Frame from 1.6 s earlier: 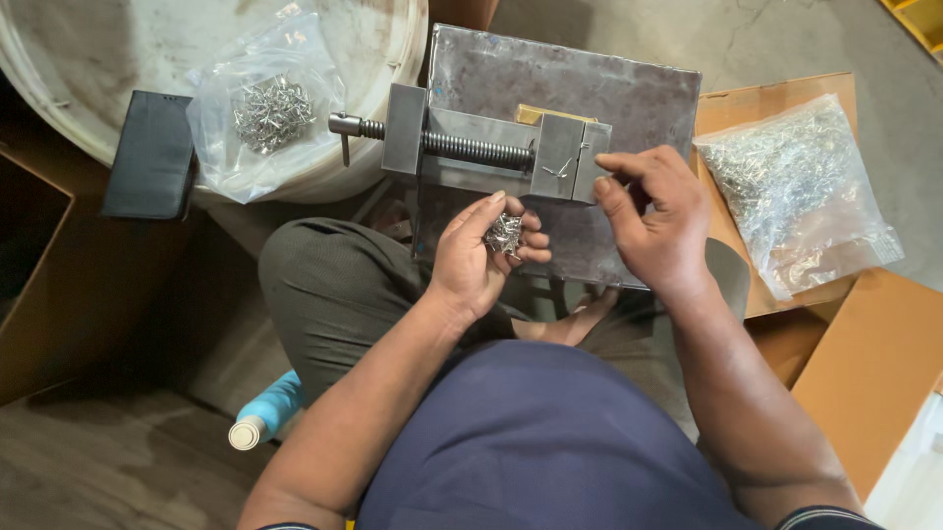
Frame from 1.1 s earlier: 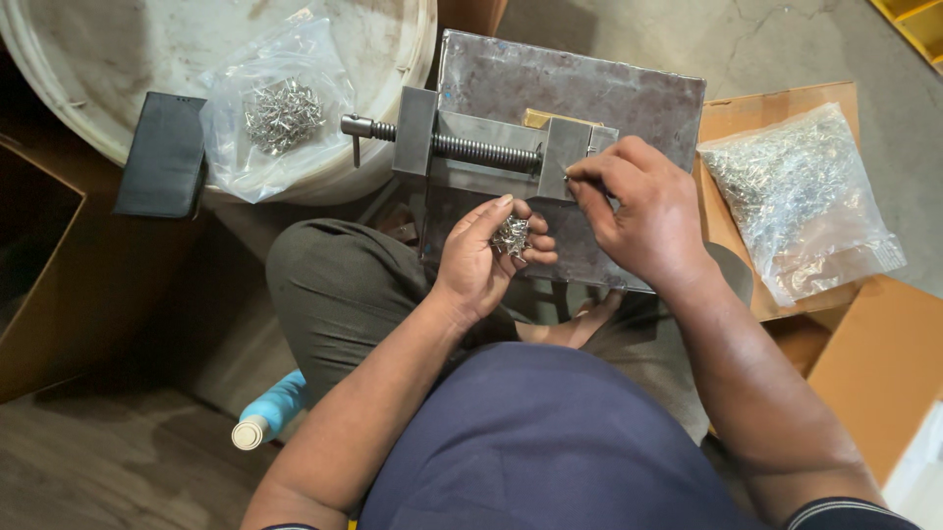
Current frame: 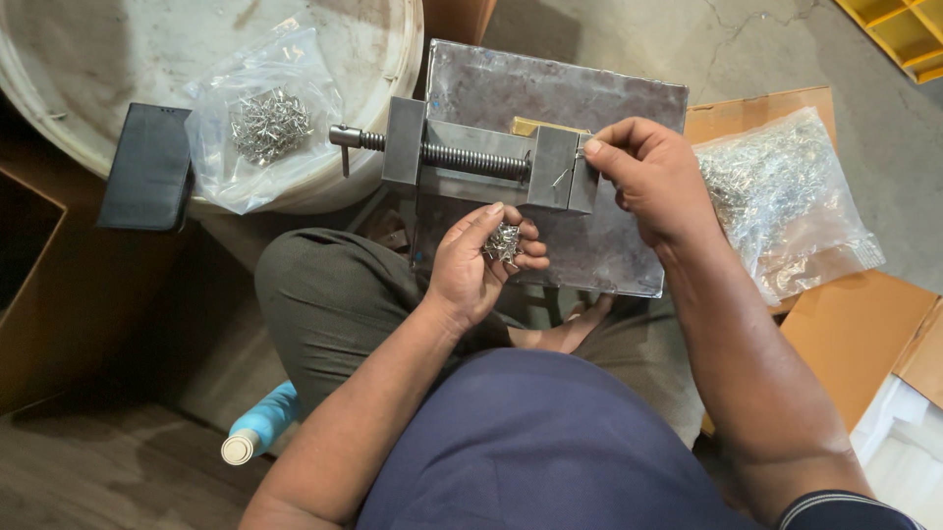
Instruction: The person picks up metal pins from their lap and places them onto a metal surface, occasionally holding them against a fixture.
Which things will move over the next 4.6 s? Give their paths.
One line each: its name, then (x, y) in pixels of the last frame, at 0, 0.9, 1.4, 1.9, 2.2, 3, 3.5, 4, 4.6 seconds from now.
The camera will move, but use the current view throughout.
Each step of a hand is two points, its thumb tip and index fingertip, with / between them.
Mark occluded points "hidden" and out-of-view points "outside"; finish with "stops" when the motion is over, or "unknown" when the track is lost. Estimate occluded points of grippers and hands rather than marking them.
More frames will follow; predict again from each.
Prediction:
bunch of silver metal pins: (501, 243) (498, 241) (502, 243) (503, 243) (502, 243) (498, 233) (530, 213) (531, 164) (546, 170)
single silver metal pin: (561, 175) (602, 152) (586, 147) (582, 148) (581, 148) hidden hidden hidden hidden
left hand: (492, 206)/(514, 218) (489, 206)/(511, 218) (492, 206)/(516, 219) (493, 207)/(515, 219) (492, 205)/(516, 219) (475, 199)/(505, 208) (498, 172)/(530, 184) (498, 128)/(536, 140) (510, 132)/(551, 131)
right hand: (591, 144)/(593, 149) (623, 139)/(618, 144) (602, 131)/(600, 138) (594, 137)/(591, 141) (590, 138)/(591, 138) (544, 244)/(548, 225) (561, 247)/(588, 224) (560, 189)/(580, 181) (577, 204)/(599, 170)

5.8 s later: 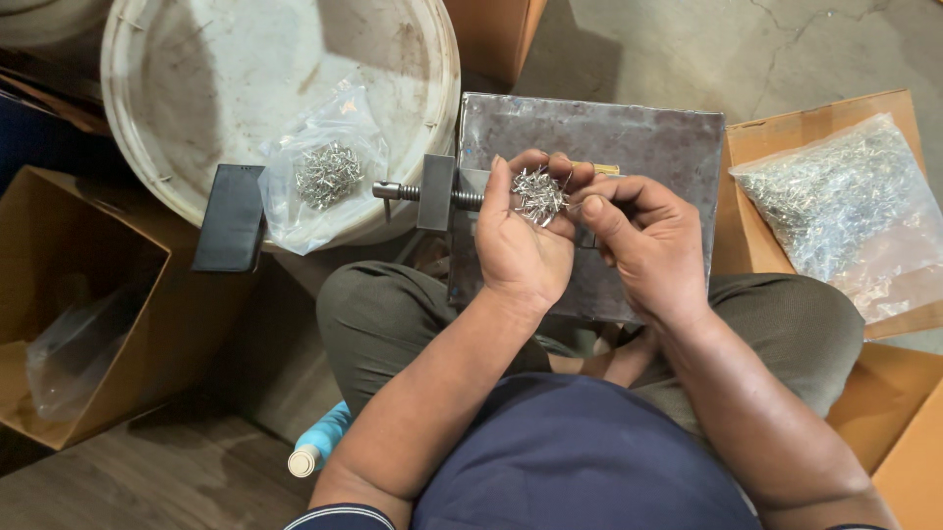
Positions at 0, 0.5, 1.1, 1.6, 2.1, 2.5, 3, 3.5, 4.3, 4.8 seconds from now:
bunch of silver metal pins: (538, 194) (508, 224) (576, 296) hidden hidden hidden hidden (642, 286) (575, 287) hidden
small cluster of silver metal pins: hidden hidden hidden hidden (662, 228) (657, 239) (666, 238) (644, 215) stops
left hand: (495, 162)/(535, 160) (468, 191)/(506, 196) (579, 243)/(585, 280) (704, 238)/(672, 257) (685, 202)/(677, 210) (683, 201)/(674, 218) (696, 184)/(683, 202) (637, 239)/(661, 272) (590, 247)/(596, 269) (597, 252)/(601, 278)
right hand: (591, 203)/(587, 199) (723, 181)/(724, 176) (679, 214)/(678, 210) (717, 215)/(715, 213) (707, 225)/(703, 225) (708, 220)/(706, 218) (694, 223)/(694, 218) (685, 224)/(683, 219) (599, 271)/(612, 259) (599, 276)/(618, 265)

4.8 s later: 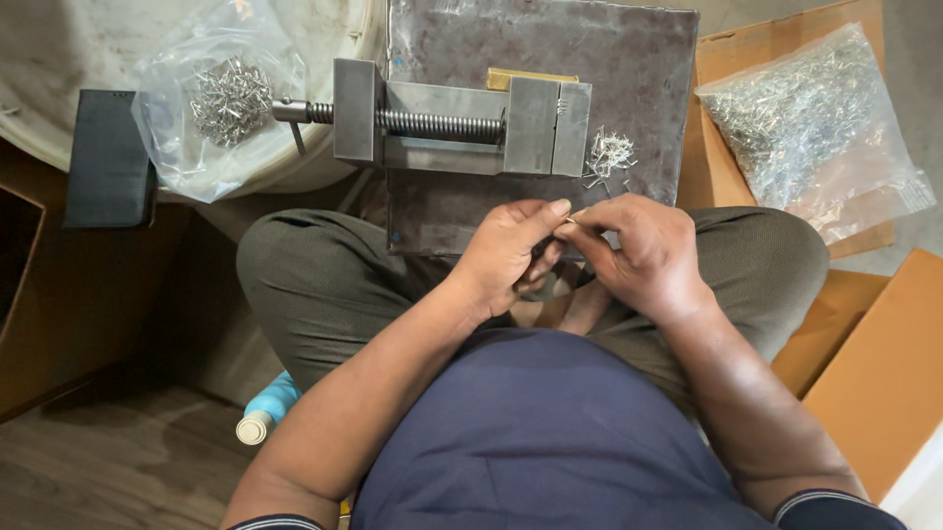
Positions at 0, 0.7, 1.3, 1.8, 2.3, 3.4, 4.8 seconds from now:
single silver metal pin: (570, 219) (572, 222) (602, 161) (575, 99) (575, 99) (588, 88) hidden
left hand: (560, 204)/(564, 233) (559, 205)/(559, 234) (538, 191)/(537, 220) (534, 187)/(536, 219) (528, 185)/(532, 218) (528, 176)/(537, 212) (534, 174)/(560, 211)
right hand: (562, 233)/(583, 220) (567, 235)/(587, 211) (616, 167)/(623, 157) (586, 100)/(594, 89) (599, 93)/(596, 82) (605, 88)/(606, 77) (554, 222)/(554, 206)

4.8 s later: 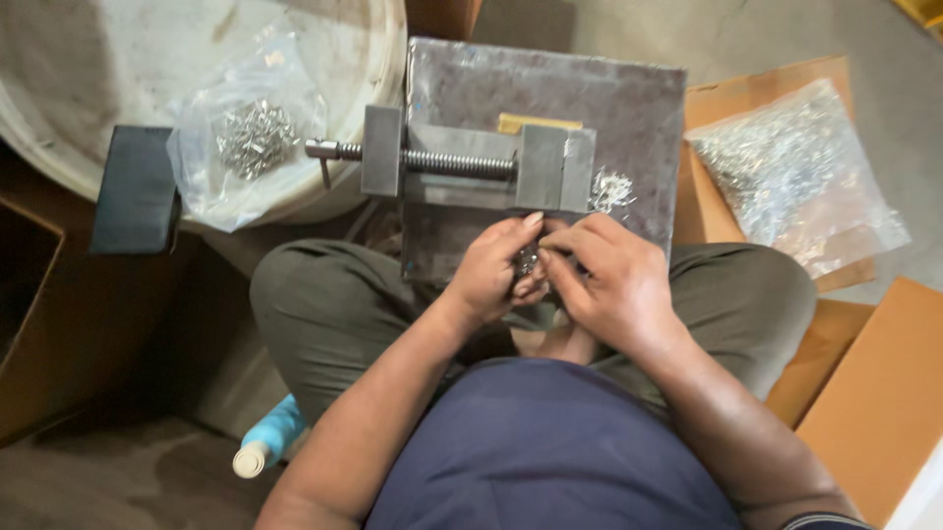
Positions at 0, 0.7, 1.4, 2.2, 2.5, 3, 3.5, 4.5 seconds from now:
bunch of silver metal pins: (526, 261) (527, 259) (527, 268) (544, 245) hidden hidden hidden hidden
single silver metal pin: hidden hidden hidden hidden hidden (575, 240) (569, 244) (604, 237)
left hand: (531, 213)/(554, 247) (531, 217)/(560, 242) (511, 202)/(570, 248) (546, 207)/(557, 254) (556, 221)/(562, 245) (554, 231)/(562, 255) stops
right hand: (551, 257)/(551, 242) (583, 166)/(585, 153) (540, 263)/(537, 236) (563, 241)/(573, 233) (572, 236)/(583, 236) (590, 238)/(592, 229) (577, 249)/(584, 243) (623, 237)/(631, 231)

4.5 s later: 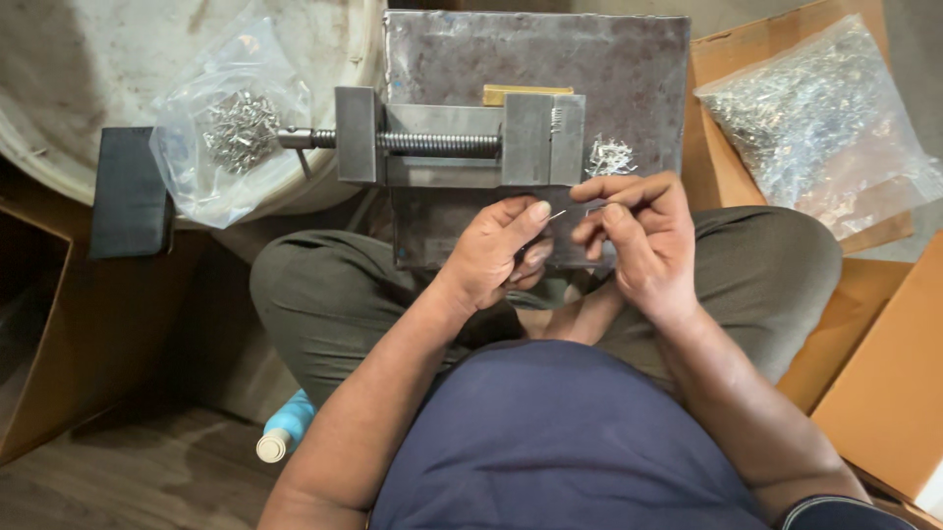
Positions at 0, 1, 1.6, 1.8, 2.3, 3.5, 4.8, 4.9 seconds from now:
single silver metal pin: (595, 209) (548, 133) hidden hidden hidden hidden hidden hidden
left hand: (537, 206)/(545, 229) (534, 211)/(535, 237) (537, 213)/(534, 245) (534, 210)/(539, 238) (543, 212)/(548, 241) (534, 208)/(541, 236) (511, 187)/(548, 223) (496, 179)/(552, 219)
right hand: (616, 208)/(624, 200) (564, 135)/(561, 105) (579, 142)/(567, 117) (581, 205)/(587, 187) (557, 231)/(563, 224) (569, 221)/(572, 210) (581, 168)/(582, 151) (562, 207)/(563, 190)

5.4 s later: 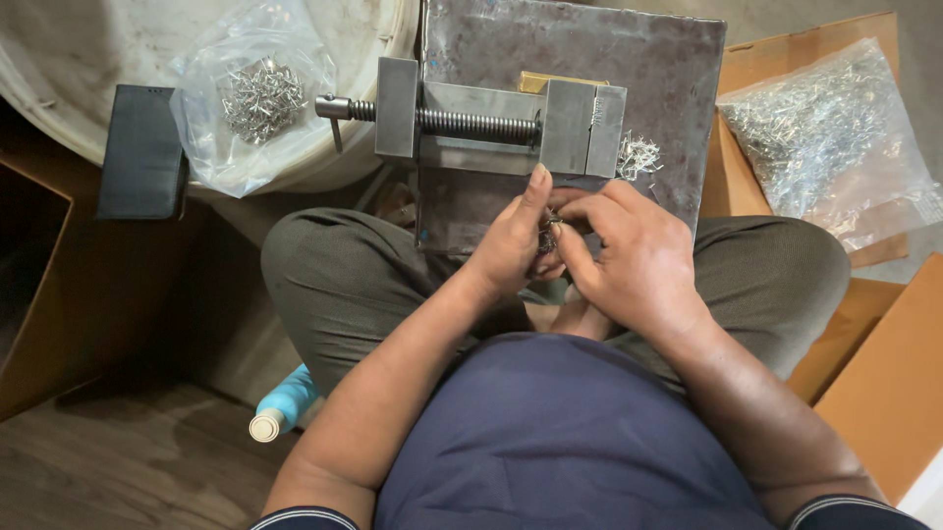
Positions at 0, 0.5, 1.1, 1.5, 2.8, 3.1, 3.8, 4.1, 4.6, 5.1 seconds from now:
left hand: (536, 169)/(600, 205) (544, 172)/(584, 218) (574, 216)/(578, 234) (573, 216)/(574, 233) (573, 209)/(577, 227) (572, 210)/(577, 227) (577, 220)/(573, 238) (580, 221)/(575, 239) (580, 214)/(568, 235) (578, 212)/(569, 234)
right hand: (560, 231)/(567, 218) (576, 215)/(582, 209) (614, 205)/(604, 196) (596, 218)/(596, 210) (610, 95)/(613, 84) (599, 99)/(601, 83) (595, 228)/(586, 206) (630, 158)/(631, 149) (606, 69)/(608, 83) (606, 70)/(610, 83)

